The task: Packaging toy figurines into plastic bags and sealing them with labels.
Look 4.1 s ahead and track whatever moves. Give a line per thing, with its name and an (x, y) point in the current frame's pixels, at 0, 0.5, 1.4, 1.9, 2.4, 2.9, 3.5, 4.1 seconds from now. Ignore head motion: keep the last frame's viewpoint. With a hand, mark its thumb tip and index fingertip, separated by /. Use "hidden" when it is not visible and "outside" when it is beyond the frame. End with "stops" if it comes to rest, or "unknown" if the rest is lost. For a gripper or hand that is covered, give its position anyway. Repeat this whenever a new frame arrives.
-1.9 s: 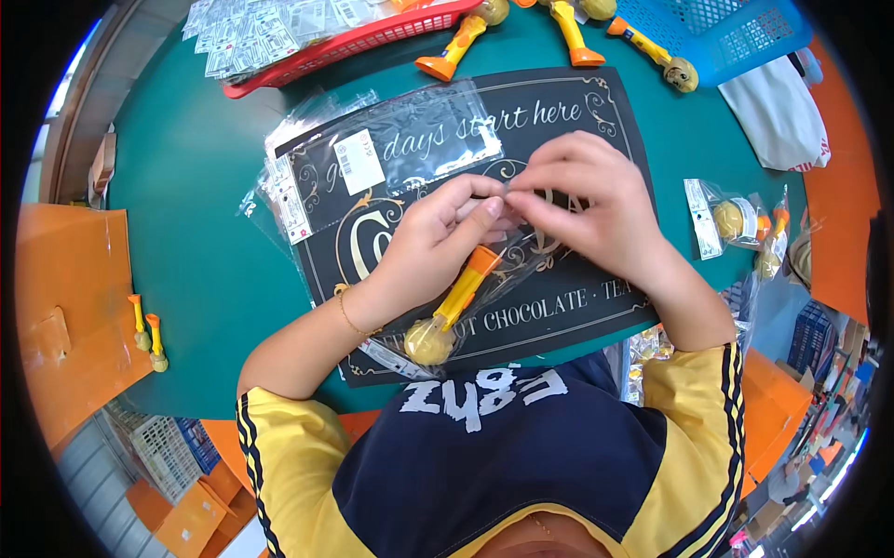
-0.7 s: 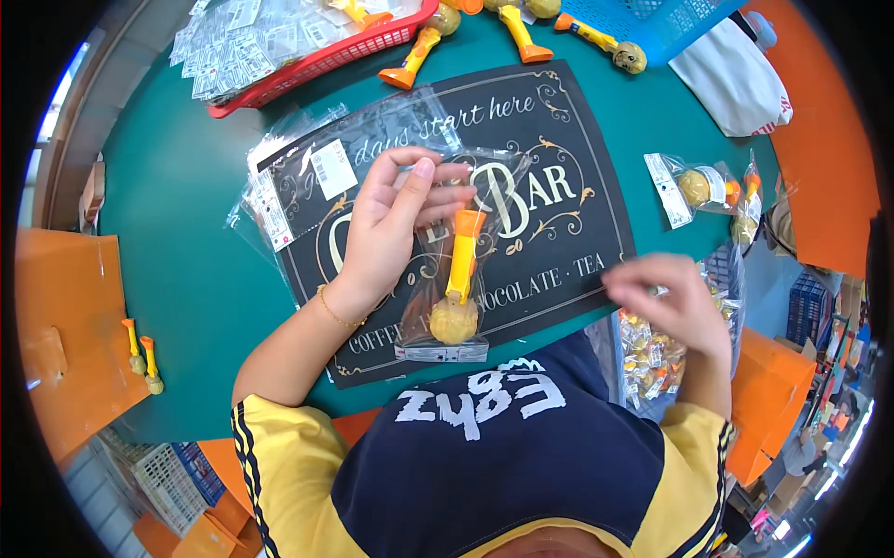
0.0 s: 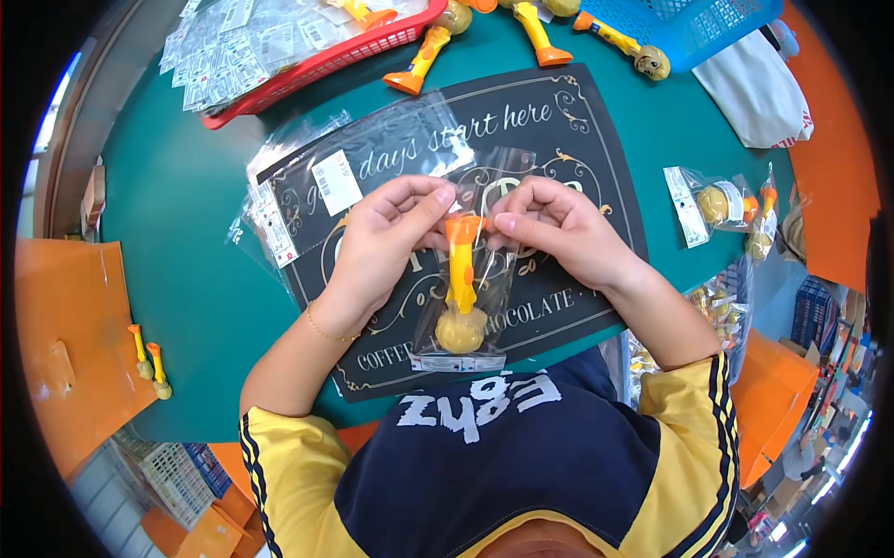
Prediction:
yellow figurine in clear bag: (462, 283) (497, 275) (497, 264) (487, 264) (467, 272) (478, 272) (490, 275) (477, 268)
left hand: (442, 192)/(452, 187) (455, 215)/(463, 203) (433, 192)/(443, 192) (464, 217)/(456, 198) (465, 220)/(461, 209) (450, 206)/(462, 180) (442, 201)/(455, 183) (433, 189)/(439, 193)
right hand: (506, 222)/(506, 222) (499, 236)/(492, 210) (506, 218)/(500, 205) (515, 204)/(513, 202) (509, 230)/(518, 216) (516, 210)/(500, 194) (524, 195)/(496, 176) (542, 196)/(524, 212)

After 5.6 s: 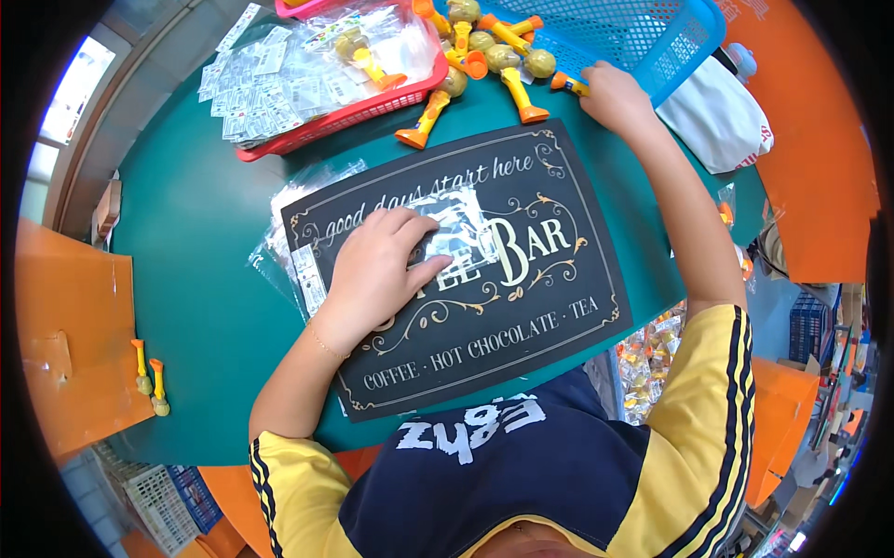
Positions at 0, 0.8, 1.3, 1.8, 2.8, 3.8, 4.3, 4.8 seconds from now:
yellow figurine with orange base: (580, 88) (478, 210) (473, 206) (473, 205) (495, 248) (470, 274) (508, 233) (481, 266)
clear plastic bag with label: (398, 248) (403, 279) (406, 283) (405, 282) (409, 278) (406, 313) (439, 310) (452, 307)
left hand: (444, 256)/(429, 231) (456, 291)/(448, 260) (457, 272)/(447, 260) (450, 272)/(444, 269) (455, 267)/(453, 254) (445, 252)/(446, 252) (450, 217)/(455, 221) (455, 211)/(466, 211)
right hand: (583, 90)/(590, 79) (495, 235)/(498, 214) (489, 220)/(480, 209) (489, 220)/(482, 208) (514, 268)/(502, 243) (490, 286)/(475, 264) (528, 214)/(518, 184) (500, 232)/(496, 210)

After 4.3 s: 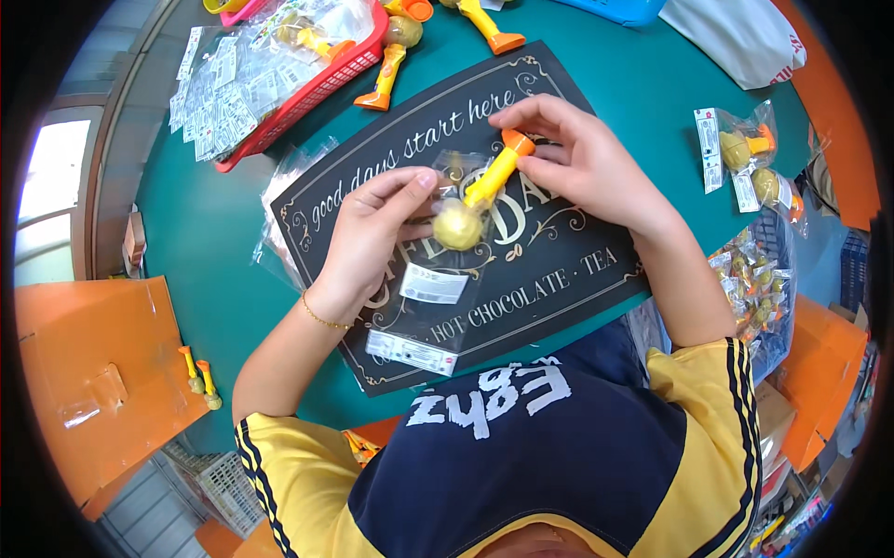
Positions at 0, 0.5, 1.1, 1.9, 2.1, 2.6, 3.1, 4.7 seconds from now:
yellow figurine with orange base: (482, 191) (461, 232) (448, 279) (445, 282) (448, 284) (439, 288) (440, 278) (465, 266)
clear plastic bag with label: (436, 279) (444, 277) (444, 286) (440, 294) (443, 295) (434, 297) (434, 288) (459, 277)
left hand: (429, 177)/(441, 178) (432, 170)/(450, 166) (423, 175)/(443, 171) (445, 187)/(459, 182) (445, 188)/(459, 183) (429, 188)/(453, 187) (412, 173)/(427, 169) (402, 173)/(430, 157)
right hand: (522, 159)/(504, 125) (487, 185)/(479, 161) (485, 231)/(448, 178) (486, 244)/(465, 208) (481, 241)/(468, 208) (488, 226)/(465, 213) (484, 222)/(475, 189) (649, 290)/(645, 272)

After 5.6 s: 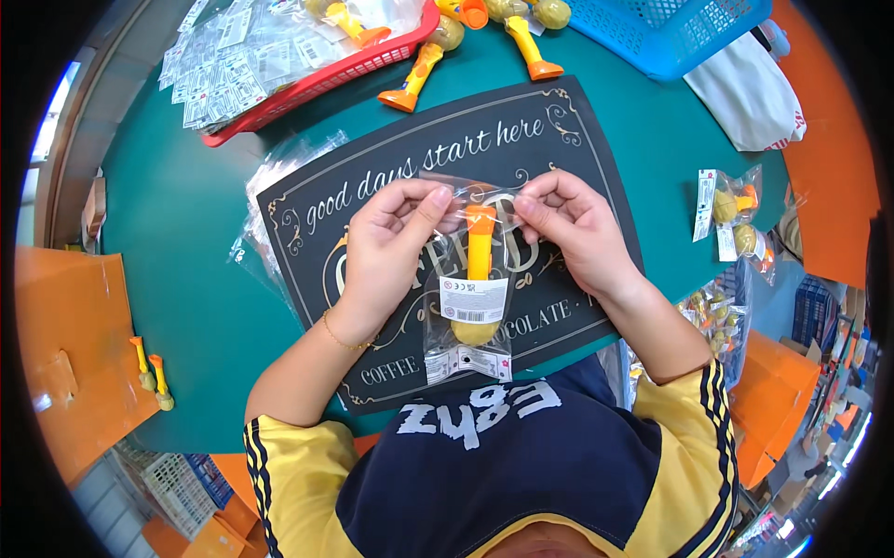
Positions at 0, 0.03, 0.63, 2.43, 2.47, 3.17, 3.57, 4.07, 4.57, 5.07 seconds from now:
yellow figurine with orange base: (478, 273) (478, 274) (485, 273) (730, 215) (723, 208) hidden hidden hidden hidden hidden
clear plastic bag with label: (474, 286) (474, 286) (480, 285) (720, 208) (714, 204) hidden hidden hidden hidden hidden
yellow figurine with orange base: (425, 64) (425, 64) (425, 64) (425, 64) (425, 64) (425, 64) (425, 64) (421, 133) (425, 172) (425, 172)
yellow figurine with orange base: hidden hidden hidden hidden hidden hidden hidden hidden (560, 185) (581, 189)
yellow figurine with orange base: hidden hidden hidden hidden hidden hidden hidden (475, 84) (442, 105) (452, 112)
yellow figurine with orange base: hidden hidden hidden hidden hidden hidden hidden (483, 18) (515, 157) (539, 161)
yellow figurine with orange base: hidden hidden hidden hidden hidden hidden hidden (586, 51) (602, 90) (595, 87)
left hand: (439, 195)/(449, 187) (439, 194)/(448, 187) (427, 198)/(442, 206) (473, 237)/(480, 221) (472, 237)/(479, 221) (496, 239)/(505, 227) (496, 245)/(503, 232) (500, 250)/(503, 239) (497, 237)/(501, 206) (268, 50)/(252, 27)
right hand: (524, 205)/(518, 198) (524, 206)/(519, 197) (540, 206)/(523, 208) (709, 202)/(713, 177) (703, 194)/(708, 166) (754, 273)/(759, 263) outside outside (446, 84)/(454, 75) (473, 108)/(494, 103)

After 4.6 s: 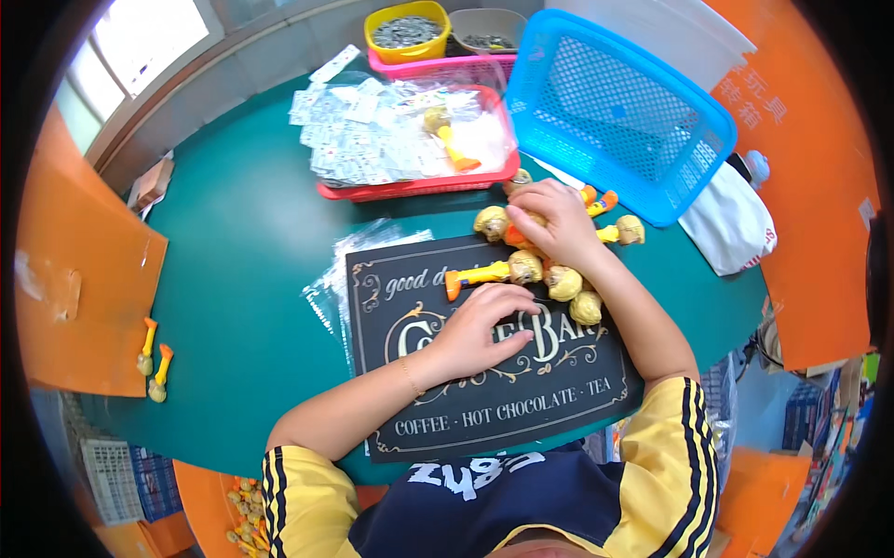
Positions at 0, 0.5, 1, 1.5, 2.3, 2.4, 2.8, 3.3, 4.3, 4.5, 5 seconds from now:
yellow figurine with orange base: (583, 293) (594, 299) (594, 299) (594, 299) (594, 299) (594, 299) (594, 299) (587, 308) (562, 352) (560, 355) (532, 398)
clear plastic bag with label: hidden hidden hidden hidden (390, 259) (430, 366) (460, 396) (462, 402) (454, 403) (459, 402) (461, 399)
clear plastic bag with label: hidden hidden hidden hidden (404, 242) (440, 331) (438, 350) stops
yellow figurine with orange base: (522, 193) (529, 211) stops
left hand: (528, 334)/(535, 310) (398, 144)/(390, 119) (376, 133)/(376, 102) (367, 105)/(399, 81) (372, 256)/(394, 223) (409, 361)/(435, 323) (477, 455)/(490, 384) (503, 409)/(508, 387) (503, 406)/(500, 395) (498, 403)/(498, 393) (507, 404)/(506, 395)
right hand: (512, 216)/(517, 210) (525, 237)/(539, 236) (518, 236)/(533, 235) (519, 237)/(533, 236) (524, 237)/(537, 237) (524, 233)/(536, 231) (587, 241)/(583, 229) (606, 300)/(591, 285) (567, 356)/(546, 356) (561, 371)/(551, 355) (559, 409)/(538, 388)

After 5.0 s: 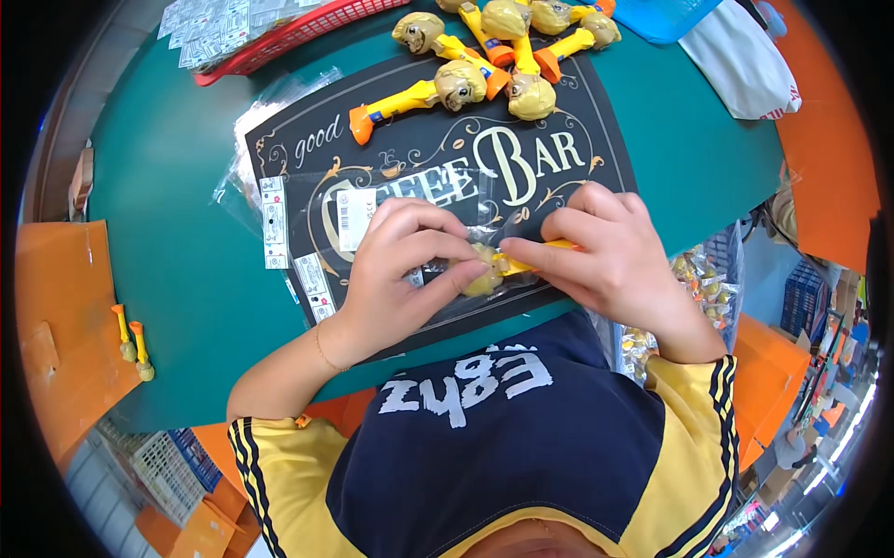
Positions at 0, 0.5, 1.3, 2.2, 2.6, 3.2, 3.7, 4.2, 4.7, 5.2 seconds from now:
yellow figurine with orange base: (510, 261) (490, 248) (441, 252) (433, 240) (438, 241) (441, 267) (426, 281) (426, 282) (427, 280) (422, 293)
clear plastic bag with label: (411, 276) (399, 274) (396, 285) (404, 270) (405, 284) (420, 280) (417, 290) (410, 292) (412, 288) (409, 299)
left hand: (476, 273)/(471, 262) (472, 265)/(463, 250) (432, 217)/(435, 217) (391, 192)/(401, 188) (435, 185)/(440, 193) (438, 192)/(437, 200) (435, 196)/(435, 201) (467, 192)/(461, 186) (464, 174)/(482, 181) (468, 179)/(481, 197)
right hand: (549, 272)/(514, 248) (556, 248)/(536, 203) (506, 238)/(478, 190) (468, 247)/(497, 208) (487, 256)/(488, 187) (498, 261)/(499, 240) (501, 255)/(497, 246) (487, 244)/(479, 213) (514, 200)/(506, 191) (497, 261)/(466, 233)

